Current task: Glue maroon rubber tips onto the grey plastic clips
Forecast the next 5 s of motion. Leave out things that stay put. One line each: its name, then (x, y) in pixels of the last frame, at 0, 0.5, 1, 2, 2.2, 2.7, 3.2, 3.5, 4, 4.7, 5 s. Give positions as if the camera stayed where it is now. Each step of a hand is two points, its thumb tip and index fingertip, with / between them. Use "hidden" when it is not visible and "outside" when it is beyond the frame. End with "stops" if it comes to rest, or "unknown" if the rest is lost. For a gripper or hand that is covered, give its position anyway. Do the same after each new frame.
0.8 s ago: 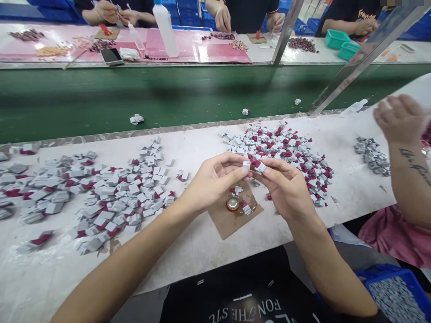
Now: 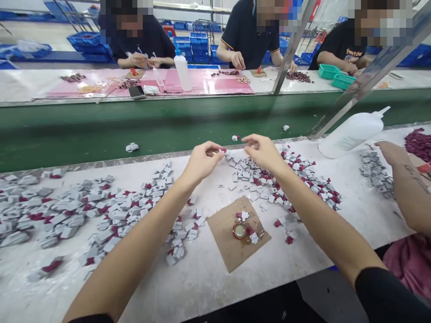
grey plastic piece with maroon tip: (223, 151) (230, 135) (78, 175) stops
grey plastic piece with maroon tip: (236, 138) (240, 131) (251, 167) (246, 242) (247, 241) (247, 240) (270, 203) (266, 201) (242, 187) (219, 141) (237, 135)
grey plastic piece with maroon tip: (286, 127) (286, 127) (286, 127) (286, 127) (286, 127) (286, 127) (286, 127) (286, 127) (286, 127) (229, 128) (252, 131)
small grey plastic clip: hidden hidden hidden (186, 186) (190, 183) (221, 184) (254, 192) (254, 192) (238, 183) hidden hidden
left hand: (224, 153)/(224, 152) (228, 135)/(226, 134) (251, 169)/(251, 169) (184, 188)/(189, 187) (190, 187)/(192, 184) (222, 190)/(221, 185) (262, 199)/(259, 190) (260, 198)/(258, 191) (246, 189)/(243, 183) (220, 145)/(216, 143) (236, 134)/(236, 133)
right hand: (243, 150)/(238, 145) (235, 127)/(238, 132) (253, 171)/(256, 165) (253, 236)/(246, 239) (254, 235)/(247, 239) (254, 233)/(249, 235) (272, 198)/(273, 194) (268, 197)/(266, 193) (245, 187)/(246, 183) (224, 131)/(228, 129) (246, 135)/(256, 132)

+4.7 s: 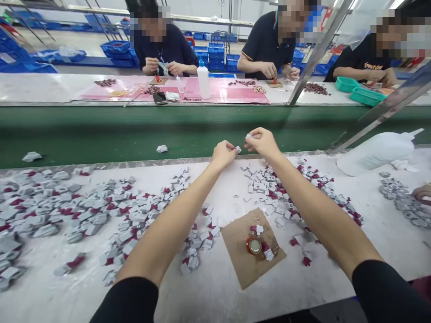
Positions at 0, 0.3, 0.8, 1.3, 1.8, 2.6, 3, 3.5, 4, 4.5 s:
grey plastic piece with maroon tip: (238, 150) (257, 146) (231, 167) stops
grey plastic piece with maroon tip: (248, 138) (275, 144) (266, 198) (273, 242) (275, 249) (279, 260) (275, 259) (274, 259) (294, 225) (291, 221)
small grey plastic clip: hidden hidden hidden hidden (190, 177) (223, 194) (225, 194) (227, 196) (259, 204) (270, 207)
left hand: (237, 153)/(233, 151) (254, 144)/(254, 143) (260, 193)/(264, 191) (214, 200)/(221, 196) (191, 182)/(190, 177) (224, 201)/(227, 193) (227, 197)/(225, 194) (228, 203)/(228, 195) (265, 211)/(260, 203) (281, 213)/(274, 205)
right hand: (242, 140)/(246, 138) (269, 148)/(276, 145) (268, 197)/(270, 187) (277, 240)/(277, 235) (277, 246)/(275, 242) (279, 252)/(275, 251) (274, 254)/(270, 255) (271, 252)/(267, 257) (289, 221)/(286, 218) (288, 216)/(284, 209)

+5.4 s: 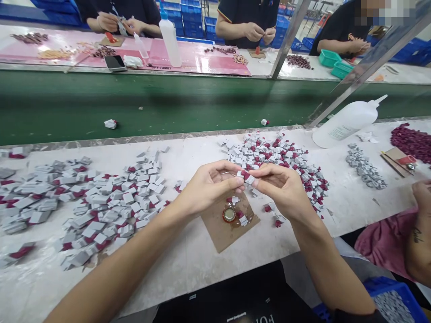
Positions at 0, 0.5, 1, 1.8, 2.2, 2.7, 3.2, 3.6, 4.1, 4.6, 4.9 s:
grey plastic piece with maroon tip: (248, 178) (237, 154) (236, 116) (45, 132) stops
grey plastic piece with maroon tip: (265, 122) (265, 122) (248, 114) (225, 194) (231, 214) (235, 219) (233, 222) (232, 224) (241, 211) (266, 182) (263, 181)
small grey plastic clip: (240, 175) (233, 153) hidden hidden hidden hidden hidden hidden hidden hidden hidden
small grey plastic clip: hidden hidden hidden hidden hidden hidden hidden (180, 169) (212, 169) (248, 174) (247, 175)
left hand: (250, 181)/(245, 174) (236, 155)/(235, 153) (237, 122)/(232, 117) (237, 188)/(238, 187) (210, 196)/(216, 191) (160, 167)/(159, 166) (181, 173)/(180, 171) (183, 174)/(183, 171) (217, 175)/(215, 166) (257, 179)/(252, 173) (256, 182)/(251, 175)
right hand: (249, 181)/(249, 175) (243, 155)/(241, 145) (244, 118)/(244, 116) (237, 192)/(236, 186) (247, 210)/(243, 207) (244, 214)/(241, 212) (242, 219)/(236, 222) (241, 220)/(236, 225) (250, 206)/(247, 205) (268, 179)/(265, 173) (264, 180)/(259, 174)

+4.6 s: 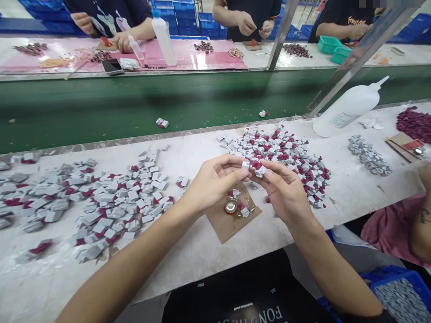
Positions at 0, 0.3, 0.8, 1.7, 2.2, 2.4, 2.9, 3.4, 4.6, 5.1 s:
grey plastic piece with maroon tip: (259, 168) (256, 168) (246, 173) (217, 115) (144, 126) (57, 138) stops
grey plastic piece with maroon tip: (263, 113) (263, 113) (263, 113) (232, 111) (250, 103) (241, 125) (232, 188) (238, 214) (252, 169) (250, 167)
small grey plastic clip: hidden hidden hidden hidden hidden hidden hidden hidden (225, 162) (239, 162)
left hand: (254, 170)/(250, 165) (253, 173)/(249, 167) (250, 178)/(244, 173) (219, 120)/(213, 116) (246, 116)/(247, 108) (243, 130)/(240, 134) (231, 175)/(227, 186) (172, 152)/(179, 152) (232, 167)/(228, 165) (247, 167)/(244, 162)
right hand: (265, 169)/(262, 164) (261, 171)/(257, 165) (248, 175)/(243, 169) (227, 115)/(228, 112) (247, 108)/(252, 104) (241, 130)/(244, 126) (243, 188)/(237, 187) (247, 209)/(240, 206) (255, 174)/(253, 169) (254, 167)/(253, 163)

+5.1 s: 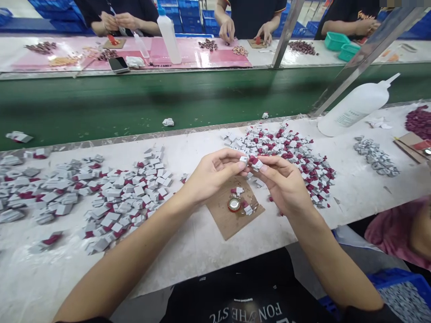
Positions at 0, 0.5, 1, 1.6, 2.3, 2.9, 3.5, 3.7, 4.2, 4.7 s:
grey plastic piece with maroon tip: (256, 163) (250, 167) (224, 134) (237, 110) (203, 116) stops
grey plastic piece with maroon tip: (265, 115) (265, 115) (265, 115) (240, 95) (219, 168) (238, 208) (236, 207) (236, 206) (253, 165) (254, 164)
small grey plastic clip: hidden hidden hidden hidden hidden (167, 153) (205, 165) (208, 163) (236, 165) (243, 166)
left hand: (251, 164)/(248, 159) (253, 169)/(248, 165) (230, 138)/(227, 140) (236, 113)/(235, 111) (240, 165)/(239, 168) (168, 156)/(166, 154) (205, 170)/(207, 167) (212, 169)/(209, 166) (242, 170)/(240, 165) (251, 173)/(248, 166)
right hand: (259, 165)/(257, 161) (249, 168)/(249, 165) (248, 131)/(244, 128) (245, 107)/(246, 104) (239, 169)/(239, 167) (248, 204)/(245, 206) (243, 206)/(238, 209) (242, 206)/(236, 209) (259, 168)/(260, 167) (258, 168)/(257, 166)

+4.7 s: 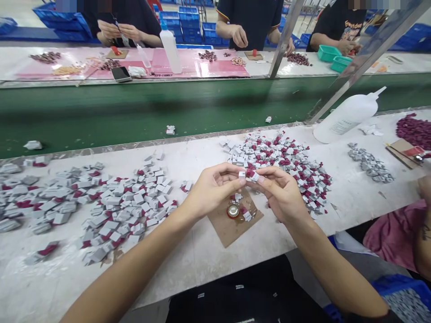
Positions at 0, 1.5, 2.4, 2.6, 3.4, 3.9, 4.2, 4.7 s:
grey plastic piece with maroon tip: (253, 174) hidden (180, 139) stops
grey plastic piece with maroon tip: (268, 119) (244, 120) (238, 211) (239, 215) (239, 212) (240, 217) (237, 215) (237, 213)
small grey plastic clip: hidden hidden hidden hidden hidden (199, 172) (209, 179) (208, 181)
left hand: (250, 181)/(246, 173) (241, 128)/(244, 124) (184, 191)/(186, 185) (179, 193)/(192, 188) (162, 162)/(162, 158) (197, 176)/(204, 173) (206, 183)/(215, 179) (203, 186)/(214, 182)
right hand: (257, 176)/(256, 174) (246, 128)/(245, 123) (248, 210)/(247, 207) (247, 214)/(246, 212) (247, 212)/(246, 208) (246, 213)/(242, 212) (243, 214)/(238, 216) (244, 213)/(239, 214)

